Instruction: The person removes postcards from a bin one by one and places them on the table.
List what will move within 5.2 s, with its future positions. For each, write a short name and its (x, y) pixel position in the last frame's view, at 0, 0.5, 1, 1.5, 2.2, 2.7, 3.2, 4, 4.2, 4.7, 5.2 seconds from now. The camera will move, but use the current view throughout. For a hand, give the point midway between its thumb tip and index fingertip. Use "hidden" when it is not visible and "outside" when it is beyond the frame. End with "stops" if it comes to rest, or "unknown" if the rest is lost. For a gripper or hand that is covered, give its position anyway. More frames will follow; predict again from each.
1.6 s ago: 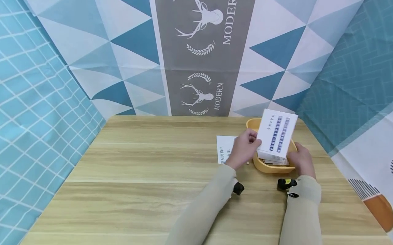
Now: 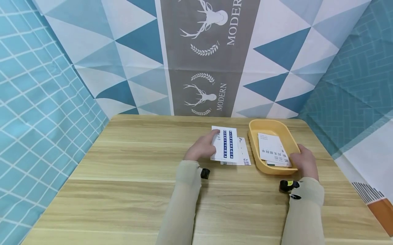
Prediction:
left hand: (212, 140) (213, 143) (208, 135) (211, 144) (212, 146) (211, 146) (211, 146) (210, 147) stops

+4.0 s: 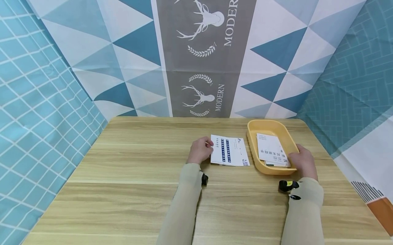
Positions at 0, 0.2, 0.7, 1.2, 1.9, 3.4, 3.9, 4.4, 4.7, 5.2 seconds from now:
left hand: (209, 148) (208, 148) (208, 149) (207, 149) (207, 150) (208, 150) (206, 151) (209, 142) (214, 135) (257, 151)

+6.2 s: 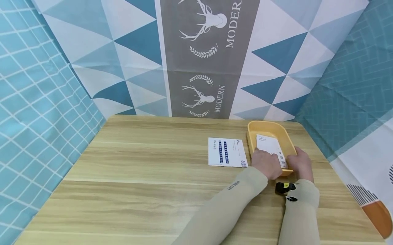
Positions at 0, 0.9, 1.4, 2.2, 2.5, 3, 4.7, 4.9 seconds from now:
white postcard with bold gray characters: (270, 149) (271, 150) (273, 148) (276, 149) (278, 149) (282, 147) (280, 131) (260, 135)
left hand: (273, 164) (274, 170) (271, 169) (274, 162) (275, 157) (274, 161) (255, 145) (238, 147)

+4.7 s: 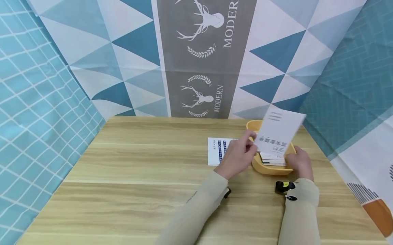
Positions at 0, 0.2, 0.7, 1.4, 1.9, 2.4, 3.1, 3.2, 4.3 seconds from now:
white postcard with bold gray characters: (278, 131) (258, 135) (211, 117) (208, 128) (214, 145) (214, 150) stops
left hand: (254, 144) (237, 147) (199, 127) (195, 129) (202, 144) (202, 149) (203, 150) stops

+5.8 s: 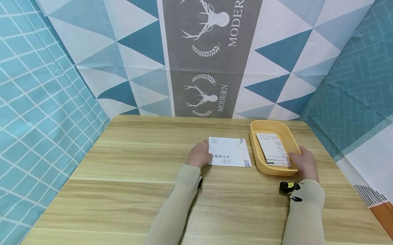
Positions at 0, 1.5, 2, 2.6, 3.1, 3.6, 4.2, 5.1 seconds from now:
left hand: (205, 151) (207, 149) (207, 151) (207, 151) (207, 150) (206, 151) (206, 150) (277, 158)

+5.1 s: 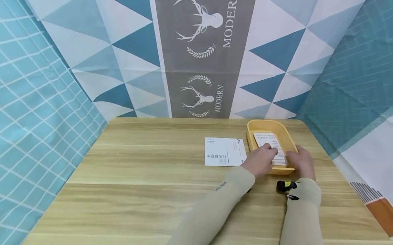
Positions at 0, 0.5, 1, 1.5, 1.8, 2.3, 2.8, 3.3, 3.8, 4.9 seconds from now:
white postcard with faint outlined characters: (270, 145) (269, 146) (272, 148) (273, 146) (275, 146) (285, 142) (280, 137) (227, 138) (208, 144) (209, 147)
left hand: (273, 158) (271, 161) (270, 161) (272, 157) (271, 156) (274, 150) (269, 143) (215, 131) (197, 138) (196, 144)

